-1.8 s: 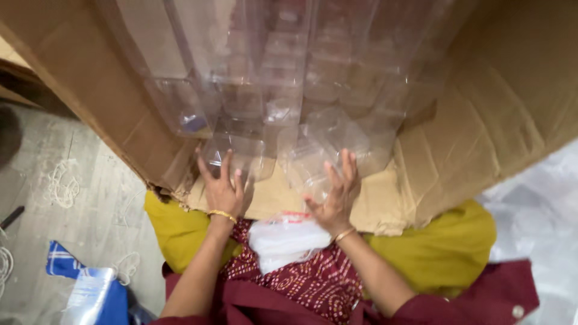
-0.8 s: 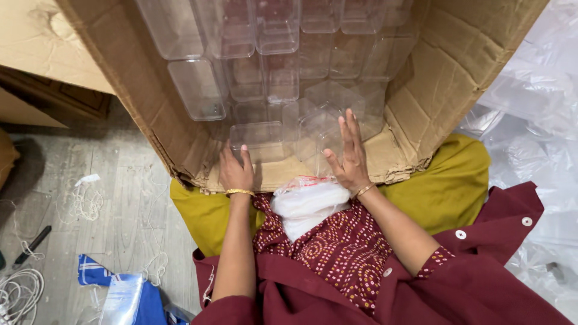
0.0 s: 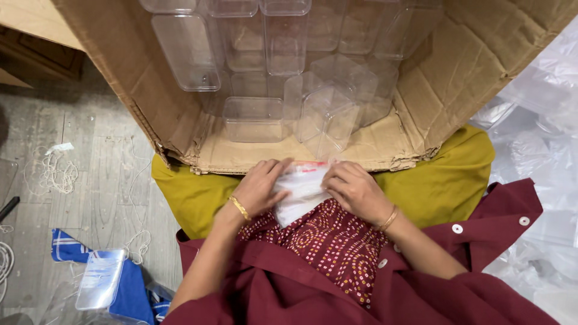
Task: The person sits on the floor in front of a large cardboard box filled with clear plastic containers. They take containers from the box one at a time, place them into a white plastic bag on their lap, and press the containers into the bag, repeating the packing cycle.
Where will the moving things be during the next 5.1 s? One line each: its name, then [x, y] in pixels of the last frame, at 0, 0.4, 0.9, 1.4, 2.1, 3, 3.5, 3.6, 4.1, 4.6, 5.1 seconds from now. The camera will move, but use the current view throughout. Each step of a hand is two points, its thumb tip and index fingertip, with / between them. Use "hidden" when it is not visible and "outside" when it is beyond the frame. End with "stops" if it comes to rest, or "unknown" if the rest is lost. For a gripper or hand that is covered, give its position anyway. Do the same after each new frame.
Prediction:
packet of plastic bags with red print: [301, 190] [302, 177] [297, 179] [296, 180] [302, 183] [304, 205] [309, 195] stops
bunch of white plastic bags: hidden hidden hidden hidden hidden [326, 163] [481, 114] [474, 148] [310, 173] [297, 179] [305, 182]
left hand: [289, 191]/[291, 159] [280, 140]/[279, 110] [283, 164]/[283, 144] [280, 166]/[283, 142] [287, 177]/[286, 140] [311, 181]/[307, 168] [295, 195]/[302, 176] [291, 185]/[301, 153] [284, 183]/[282, 181] [291, 154]/[286, 148] [318, 138]/[315, 136]
right hand: [327, 192]/[324, 181] [349, 146]/[346, 139] [329, 161]/[317, 158] [321, 173]/[313, 170] [324, 168]/[325, 166] [339, 164]/[340, 155] [516, 110]/[508, 114] [479, 140]/[471, 143] [331, 138]/[328, 138] [328, 146]/[329, 141] [338, 146]/[337, 140]

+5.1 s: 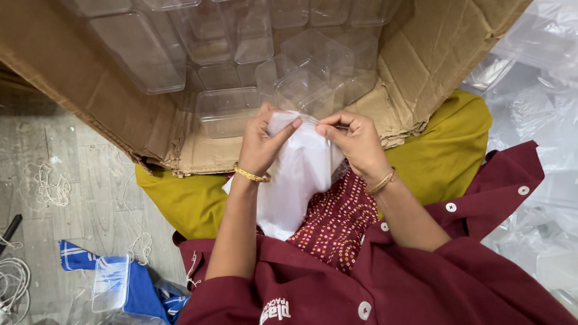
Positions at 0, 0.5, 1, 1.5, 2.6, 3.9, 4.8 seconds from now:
bunch of white plastic bags: [291, 172] [291, 179] [297, 176] [290, 187] [257, 195] [293, 182] [291, 184]
clear plastic container: [304, 93] [304, 93] [304, 93] [304, 93] [320, 159] hidden hidden
thin translucent plastic bag: hidden hidden hidden [312, 165] [315, 194] hidden hidden
left hand: [298, 125]/[295, 123] [297, 119]/[288, 125] [299, 123]/[302, 117] [282, 124]/[289, 130] [289, 139]/[298, 137] [279, 113]/[299, 124] [284, 120]/[288, 131]
right hand: [321, 131]/[320, 124] [323, 126]/[320, 119] [330, 118]/[328, 113] [343, 117]/[340, 131] [347, 138]/[340, 135] outside [361, 116]/[355, 131]

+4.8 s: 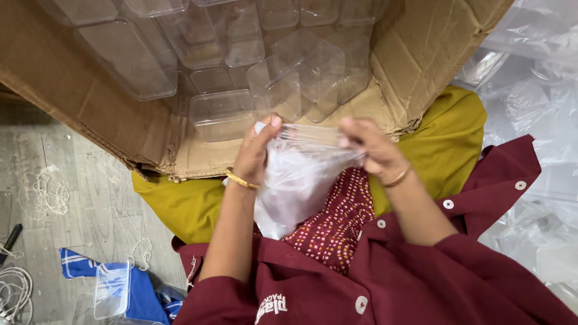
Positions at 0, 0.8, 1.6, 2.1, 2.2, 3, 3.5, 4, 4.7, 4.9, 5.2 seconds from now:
bunch of white plastic bags: [287, 185] [289, 198] [267, 190] [275, 194] [270, 196] [292, 175] [289, 174] [285, 177] [277, 186] [270, 188] [278, 177]
clear plastic container: [311, 72] [338, 144] [348, 157] [314, 141] [316, 154] hidden hidden hidden hidden hidden hidden
thin translucent plastic bag: [316, 155] [334, 161] [335, 161] [306, 135] [304, 156] hidden hidden hidden hidden hidden hidden
thin translucent plastic bag: hidden hidden hidden hidden hidden hidden hidden hidden [296, 161] [304, 152] [300, 126]
left hand: [277, 122]/[282, 133] [303, 122]/[302, 121] [325, 150]/[322, 136] [315, 141]/[315, 133] [318, 150]/[319, 140] [286, 114]/[299, 116] [277, 113]/[294, 113] [291, 121]/[290, 121] [257, 114]/[264, 126] [275, 118]/[269, 125] [257, 84]/[248, 71]
right hand: [355, 114]/[350, 130] [373, 122]/[372, 116] [374, 126]/[367, 126] [344, 124]/[339, 120] [337, 125]/[335, 115] unknown

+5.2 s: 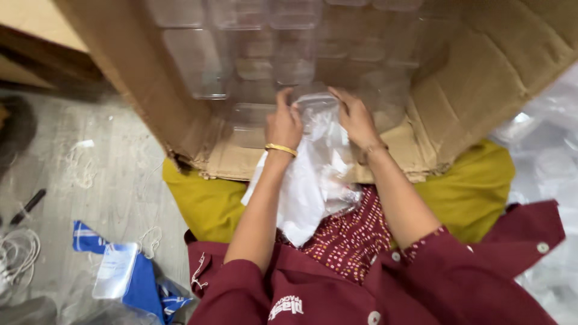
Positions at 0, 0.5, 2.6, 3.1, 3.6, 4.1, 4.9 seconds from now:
bunch of white plastic bags: [296, 194] [295, 220] [276, 200] [265, 209] [283, 202] [279, 200] [281, 205]
clear plastic container: [314, 108] [318, 157] hidden hidden hidden hidden hidden
clear plastic container: [347, 118] [347, 118] [347, 118] [347, 118] [347, 118] [344, 114] [313, 114]
clear plastic container: [253, 124] [253, 124] [253, 124] [258, 124] [276, 122] [258, 115] [258, 115]
thin translucent plastic bag: [327, 149] [328, 188] hidden hidden hidden hidden hidden
left hand: [295, 104]/[289, 90] [282, 137]/[289, 133] [253, 142]/[269, 142] [226, 146]/[241, 144] [266, 133]/[257, 116] [258, 130]/[256, 121] [260, 137]/[268, 133]
right hand: [341, 101]/[331, 83] [344, 125]/[336, 120] [496, 101]/[539, 75] [283, 145]/[283, 110] [308, 192]/[290, 166] [339, 132]/[353, 103] [309, 154]/[317, 132]

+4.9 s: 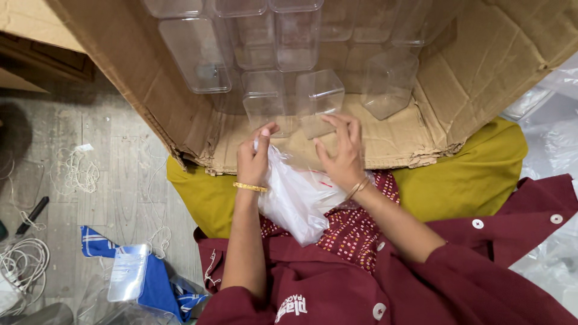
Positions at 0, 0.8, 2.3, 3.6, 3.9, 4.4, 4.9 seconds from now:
bunch of white plastic bags: [291, 197] [294, 191] [294, 200] [283, 177] [288, 177] stops
clear plastic container: [320, 102] [320, 99] [333, 121] hidden hidden hidden hidden
left hand: [266, 129]/[273, 124] [288, 133]/[289, 126] [308, 133]/[306, 130] [272, 115]/[281, 113] [271, 111]/[284, 111] [289, 120]/[278, 119] [286, 122]/[282, 107]
right hand: [316, 144]/[324, 121] [311, 141]/[310, 136] [336, 128]/[336, 112] [516, 82]/[556, 64] [299, 141]/[298, 112] [310, 128]/[307, 123] [308, 121]/[306, 117]

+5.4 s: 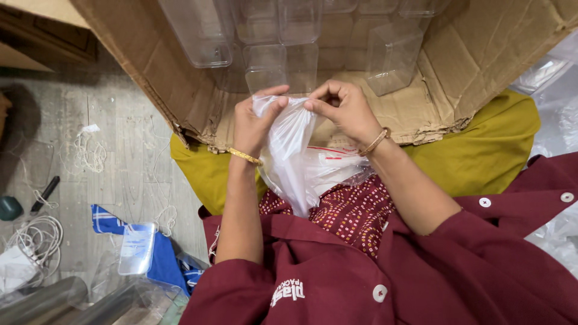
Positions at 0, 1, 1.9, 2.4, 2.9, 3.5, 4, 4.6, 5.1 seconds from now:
bunch of white plastic bags: [289, 153] [299, 159] [292, 178] [294, 174] [302, 179] [303, 170] [313, 165] [298, 165] [295, 161]
clear plastic container: [266, 77] [266, 77] [288, 85] [313, 88] [320, 99] outside hidden hidden hidden
thin translucent plastic bag: hidden hidden [298, 125] [314, 98] [297, 97] outside hidden hidden hidden
left hand: [285, 101]/[285, 90] [294, 99]/[299, 105] [259, 80]/[259, 84] [297, 64]/[294, 59] [318, 109]/[316, 104] [344, 95]/[342, 89] [349, 80]/[359, 77] [371, 108]/[374, 109] [365, 113]/[370, 114]
right hand: [307, 106]/[311, 103] [321, 84]/[313, 84] [313, 66]/[298, 49] [327, 55]/[321, 57] [360, 70]/[338, 58] outside [427, 88]/[430, 57] [506, 109]/outside [545, 53]/[573, 38]

